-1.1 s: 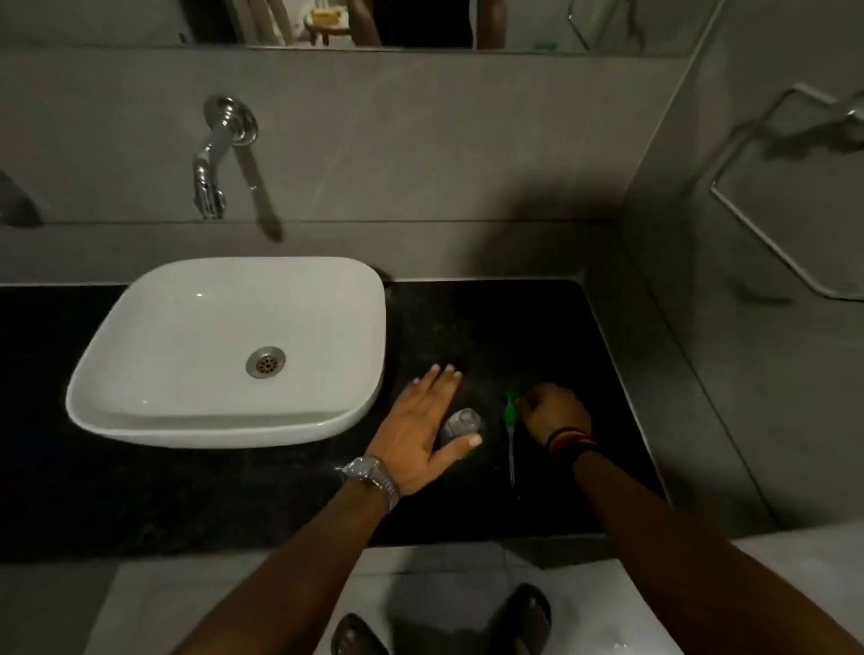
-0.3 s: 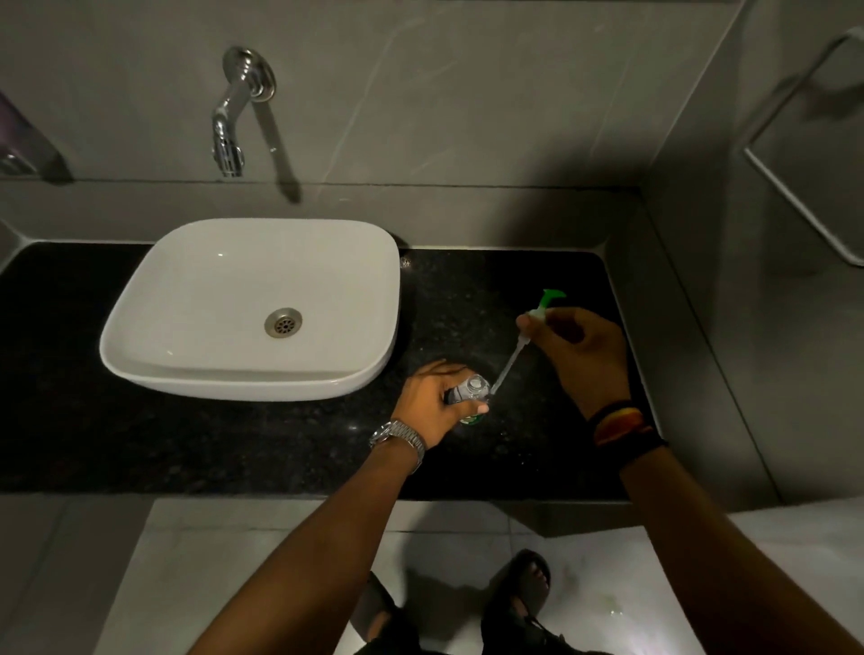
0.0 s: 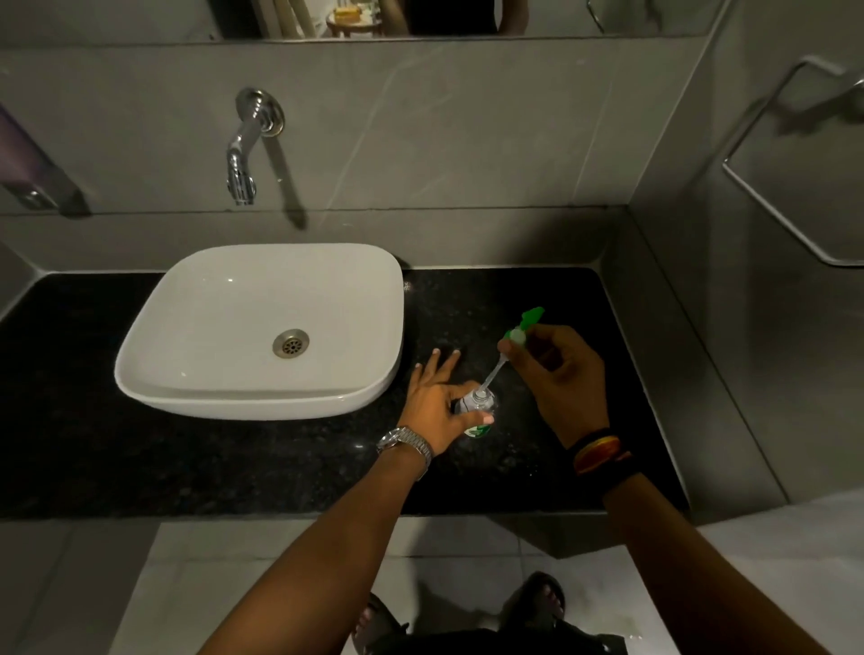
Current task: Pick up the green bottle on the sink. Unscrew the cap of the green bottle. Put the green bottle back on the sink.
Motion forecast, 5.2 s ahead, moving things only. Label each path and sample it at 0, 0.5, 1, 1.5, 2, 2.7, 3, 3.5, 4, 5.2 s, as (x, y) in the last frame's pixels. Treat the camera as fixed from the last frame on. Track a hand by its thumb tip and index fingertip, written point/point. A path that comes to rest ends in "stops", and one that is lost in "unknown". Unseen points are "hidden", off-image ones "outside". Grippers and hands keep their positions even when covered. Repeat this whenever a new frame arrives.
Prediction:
green pump cap with dip tube: (520, 334) (485, 386) (483, 390) (480, 385) (485, 384) (479, 392) (479, 389) (484, 382) (484, 386) (481, 391)
right hand: (507, 346)/(519, 333) (469, 393)/(497, 394) (474, 405)/(496, 391) (473, 409)/(485, 378) (471, 401)/(493, 386) (481, 406)/(489, 390) (481, 409)/(485, 384) (470, 402)/(491, 390) (473, 404)/(478, 384) (480, 391)/(486, 404)

